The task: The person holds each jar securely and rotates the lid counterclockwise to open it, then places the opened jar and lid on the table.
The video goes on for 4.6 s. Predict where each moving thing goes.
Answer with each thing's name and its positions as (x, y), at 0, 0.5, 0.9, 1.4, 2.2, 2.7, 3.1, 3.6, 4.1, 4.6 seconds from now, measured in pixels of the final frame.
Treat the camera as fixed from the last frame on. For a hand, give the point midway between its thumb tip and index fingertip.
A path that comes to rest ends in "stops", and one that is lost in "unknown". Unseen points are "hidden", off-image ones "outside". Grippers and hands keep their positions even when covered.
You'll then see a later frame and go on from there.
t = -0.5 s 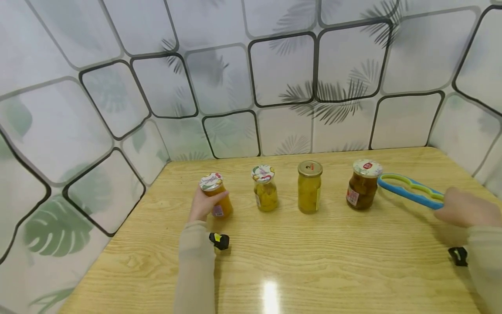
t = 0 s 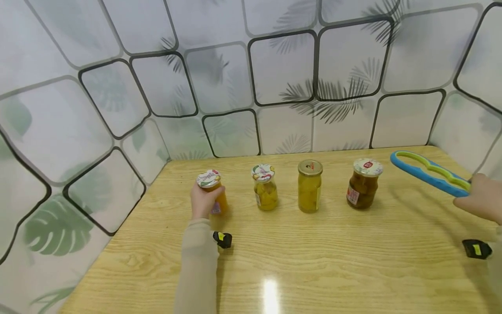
glass jar of orange fruit: (217, 198) (234, 189) (266, 198) (279, 208) (283, 213) stops
white patterned jar lid: (209, 179) (224, 167) (259, 174) (274, 182) (280, 182) stops
blue and green jar opener: hidden (423, 157) (375, 159) (332, 174) (311, 190) stops
left hand: (217, 182) (235, 170) (270, 179) (287, 186) (291, 185) stops

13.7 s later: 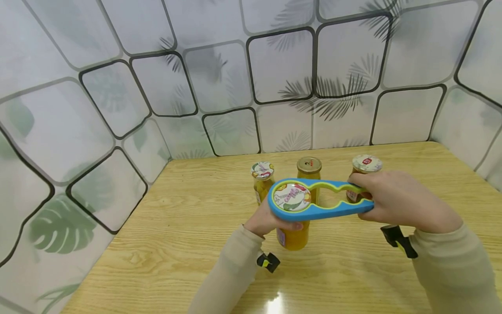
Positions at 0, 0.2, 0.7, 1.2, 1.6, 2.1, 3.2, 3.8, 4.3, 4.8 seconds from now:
white patterned jar lid: (292, 197) (292, 197) (293, 196) (293, 195) (294, 194) (295, 191) (300, 186) (304, 182) (309, 179) (309, 178)
blue and green jar opener: (325, 198) (325, 198) (326, 199) (326, 198) (327, 198) (327, 195) (332, 191) (335, 189) (338, 185) (337, 184)
left hand: (302, 203) (303, 203) (305, 206) (306, 207) (306, 207) (301, 207) (307, 218) (305, 221) (301, 222) (296, 217)

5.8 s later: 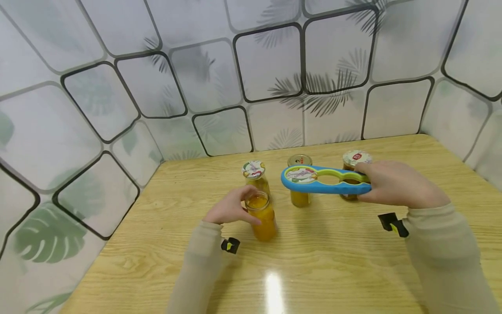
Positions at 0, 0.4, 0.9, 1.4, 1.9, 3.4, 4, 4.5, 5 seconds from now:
glass jar of orange fruit: (262, 217) (245, 208) (232, 200) (228, 197) (226, 194) (225, 192) stops
white patterned jar lid: (300, 175) (301, 175) (300, 176) (301, 175) (300, 175) (280, 180) (240, 191) (233, 222) (220, 226)
blue and green jar opener: (329, 181) (329, 181) (328, 181) (329, 181) (328, 181) (307, 185) (267, 197) (259, 222) (249, 225)
left hand: (263, 208) (245, 201) (231, 193) (226, 189) (224, 186) (222, 183) stops
right hand: (353, 191) (349, 191) (351, 193) (352, 192) (352, 192) (332, 195) (282, 213) (273, 226) (260, 229)

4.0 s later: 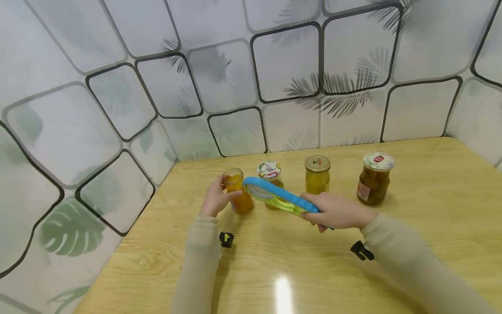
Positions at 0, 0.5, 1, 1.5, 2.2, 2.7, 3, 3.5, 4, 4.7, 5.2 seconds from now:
white patterned jar lid: (258, 191) (249, 223) (236, 226) (233, 228) (251, 224) stops
blue and green jar opener: (284, 198) (275, 223) (265, 226) (262, 229) (262, 228) (269, 218) (277, 207) (300, 185) (308, 174) (324, 167) (326, 167)
left hand: (236, 184) (236, 183) (236, 183) (236, 183) (236, 183) (236, 183) (235, 184) (235, 181) (242, 164) (268, 170) (273, 176)
right hand: (300, 215) (289, 228) (276, 231) (271, 236) (271, 232) (281, 225) (292, 217) (318, 203) (327, 190) (348, 181) (352, 179)

